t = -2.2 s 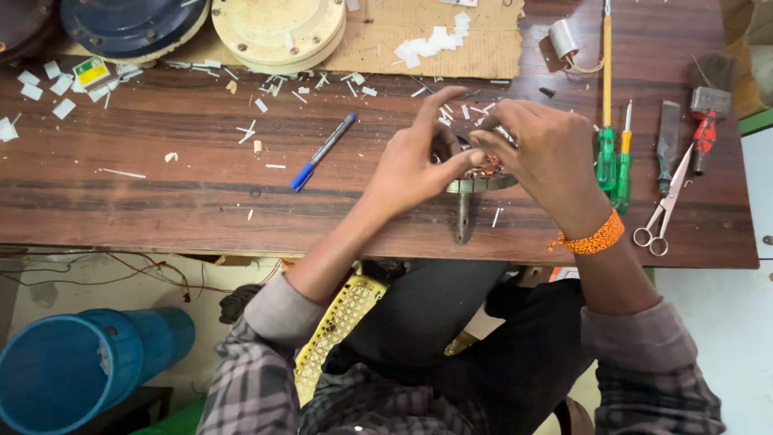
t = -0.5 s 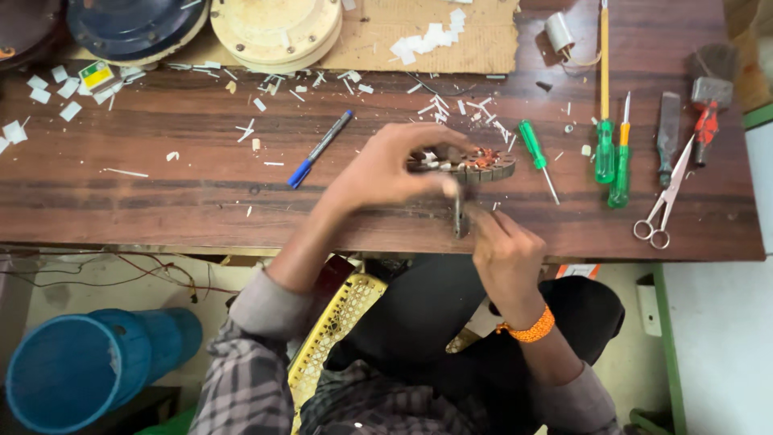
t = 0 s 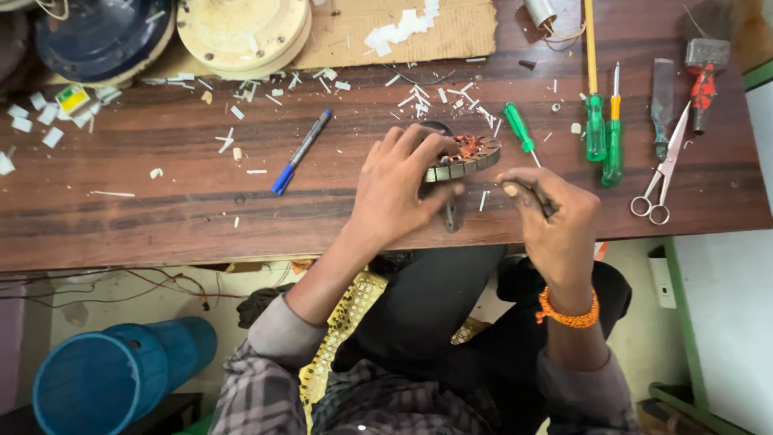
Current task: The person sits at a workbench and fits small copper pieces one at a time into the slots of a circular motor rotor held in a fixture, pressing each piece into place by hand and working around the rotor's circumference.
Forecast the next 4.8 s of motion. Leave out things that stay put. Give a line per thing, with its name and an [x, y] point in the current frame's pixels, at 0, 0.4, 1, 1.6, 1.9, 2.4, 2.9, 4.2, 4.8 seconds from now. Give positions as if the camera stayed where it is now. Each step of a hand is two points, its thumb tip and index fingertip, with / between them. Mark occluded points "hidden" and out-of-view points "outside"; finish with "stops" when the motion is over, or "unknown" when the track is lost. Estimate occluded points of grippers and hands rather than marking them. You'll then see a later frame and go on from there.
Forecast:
thin dark metal winding tool: [539, 198] [529, 205] [518, 192] [518, 177] [519, 134] [482, 116] [487, 186] [509, 211] [525, 168]
left hand: [456, 190]/[450, 153] [450, 180]/[461, 146] [443, 187]/[451, 153] [443, 188]/[451, 156] [441, 190]/[450, 155] [453, 143]/[435, 102] [437, 157]/[453, 145] [467, 188]/[455, 151] [452, 181]/[458, 149]
right hand: [511, 187]/[510, 180] [506, 197]/[507, 188] [492, 178]/[495, 169] [489, 164]/[492, 154] [481, 130]/[487, 123] [448, 122]/[463, 106] [451, 185]/[458, 167] [484, 202]/[492, 194] [494, 155]/[500, 145]

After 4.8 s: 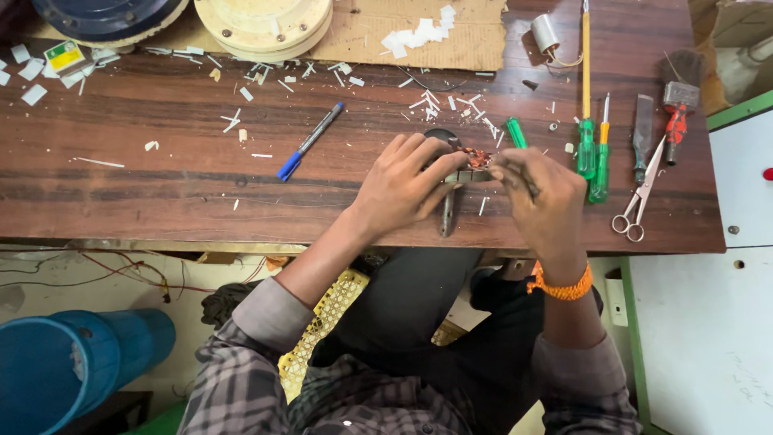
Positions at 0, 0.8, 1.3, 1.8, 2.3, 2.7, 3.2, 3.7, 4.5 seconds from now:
thin dark metal winding tool: [524, 179] [490, 128] [482, 204] [466, 228] [525, 219] [524, 181] [501, 129] [489, 183] [524, 214]
left hand: [453, 185]/[464, 155] [464, 150]/[468, 131] [449, 157]/[464, 148] [443, 158]/[455, 150] [450, 184]/[455, 158] [448, 185]/[456, 158] [472, 145]/[456, 137] [448, 161]/[462, 149] [450, 185]/[456, 158]
right hand: [496, 164]/[503, 155] [461, 130]/[484, 122] [461, 199]/[468, 193] [459, 218]/[447, 203] [506, 203]/[507, 195] [495, 165]/[496, 154] [469, 133]/[485, 123] [460, 181]/[469, 166] [500, 201]/[503, 194]

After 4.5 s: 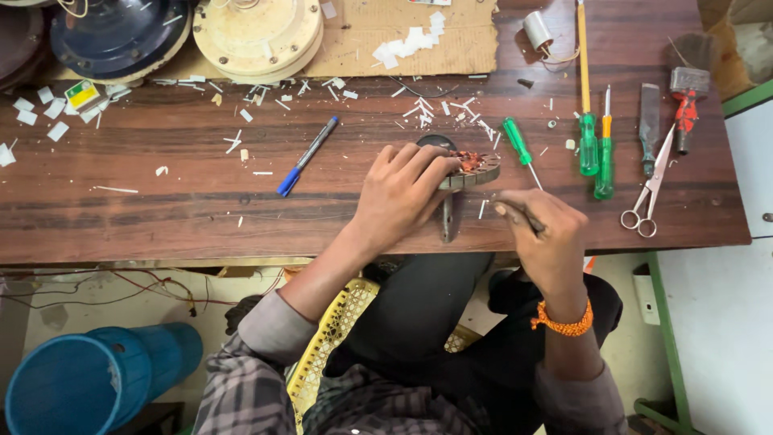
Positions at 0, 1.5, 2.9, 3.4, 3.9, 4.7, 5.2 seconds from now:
round slotted motor rotor with copper windings and shaft: [453, 172] [450, 173] [447, 171] [447, 171] [447, 171] [436, 176] [439, 168]
thin dark metal winding tool: [527, 215] [491, 184] [477, 240] [463, 242] [451, 240] stops
left hand: [449, 190]/[453, 163] [444, 166]/[459, 155] [560, 391]/[567, 365] [521, 385]/[539, 363] [448, 217]/[461, 186] [428, 201]/[448, 158] [426, 192]/[449, 154]
right hand: [502, 203]/[504, 196] [461, 181]/[468, 167] [461, 229]/[461, 225] [449, 231]/[446, 226] [443, 232]/[439, 225] stops

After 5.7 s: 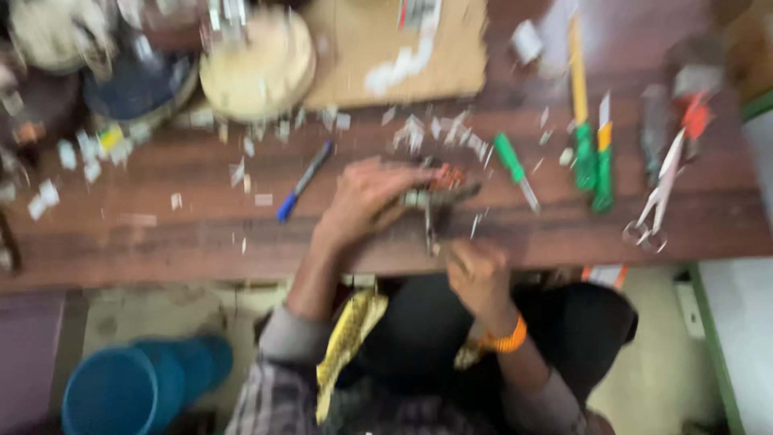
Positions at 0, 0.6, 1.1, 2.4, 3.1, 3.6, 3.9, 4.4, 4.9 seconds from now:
round slotted motor rotor with copper windings and shaft: [430, 187] [432, 180] [434, 193] [441, 192] [451, 187] [438, 187] stops
thin dark metal winding tool: [454, 257] [456, 257] [458, 261] [498, 182] [469, 127] [460, 191] [449, 222] [455, 232] [455, 240]
left hand: [414, 205]/[434, 173] [417, 196]/[435, 164] [421, 210]/[434, 180] [437, 210]/[439, 181] [447, 163]/[447, 126] [430, 183]/[447, 170] [423, 181]/[440, 174] [418, 179]/[436, 170] [416, 177]/[436, 172]
right hand: [449, 254]/[446, 244] [453, 247]/[448, 242] [451, 253]/[446, 248] [466, 177]/[467, 170] [441, 138]/[456, 128] [430, 195]/[437, 182] [427, 217]/[438, 210] [434, 218]/[442, 212] [433, 226]/[440, 221]

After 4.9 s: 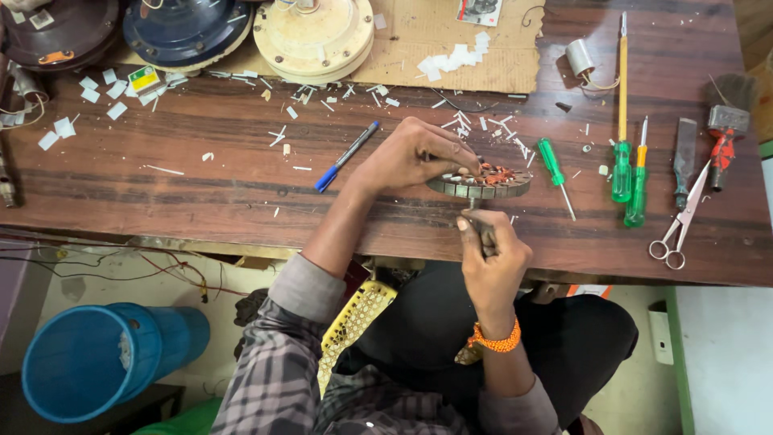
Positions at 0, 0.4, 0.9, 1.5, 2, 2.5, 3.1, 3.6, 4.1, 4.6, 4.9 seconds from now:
thin dark metal winding tool: [484, 236] [492, 248] [513, 258] [531, 189] [515, 135] [510, 187] [497, 242] [538, 217] [520, 148] [513, 163] [502, 211]
left hand: [454, 168]/[477, 166] [458, 175]/[480, 172] [477, 205]/[484, 171] [466, 201]/[469, 171] [481, 183]/[464, 138] [465, 177]/[482, 166] [478, 210]/[487, 162] [469, 202]/[481, 174] [480, 206]/[481, 176] [476, 174]/[487, 161] [465, 180]/[480, 171]
right hand: [464, 219]/[472, 215] [472, 233]/[474, 225] [505, 240]/[506, 230] [502, 175]/[505, 166] [488, 140]/[495, 128] [475, 189]/[487, 176] [485, 233]/[488, 229] [516, 207]/[517, 196] [492, 149]/[500, 139] [483, 163]/[493, 153] [471, 207]/[482, 196]

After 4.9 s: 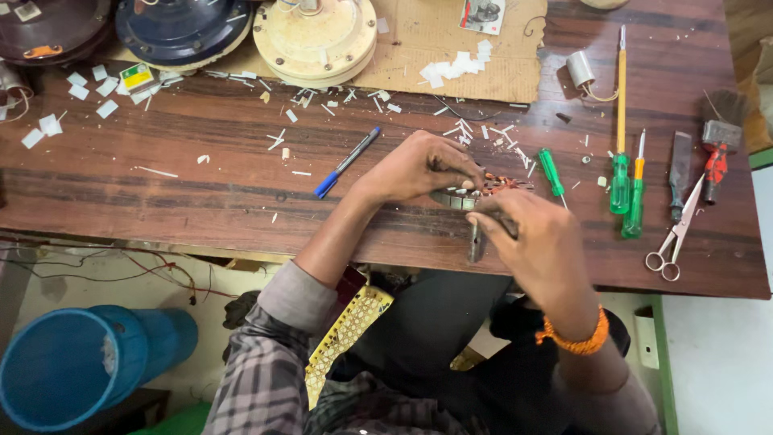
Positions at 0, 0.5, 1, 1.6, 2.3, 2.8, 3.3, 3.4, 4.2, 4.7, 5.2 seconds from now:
thin dark metal winding tool: [504, 221] [519, 250] [534, 207] [539, 182] [511, 157] [504, 221] [489, 250] [485, 251] [526, 219] [531, 206] [534, 207]
left hand: [465, 188]/[481, 179] [479, 214]/[482, 180] [468, 210]/[478, 182] [470, 212]/[478, 185] [483, 180]/[488, 170] [464, 187]/[481, 179] [461, 225]/[475, 187] [465, 232]/[469, 180] [466, 211]/[473, 183] [470, 212]/[476, 185] [471, 214]/[476, 187]
right hand: [473, 216]/[483, 205] [503, 238]/[508, 236] [503, 194]/[511, 184] [510, 177]/[510, 168] [485, 158]/[498, 150] [482, 210]/[487, 201] [477, 237]/[477, 232] [474, 237]/[474, 233] [503, 207]/[512, 194] [507, 199]/[513, 186] [514, 202]/[515, 186]

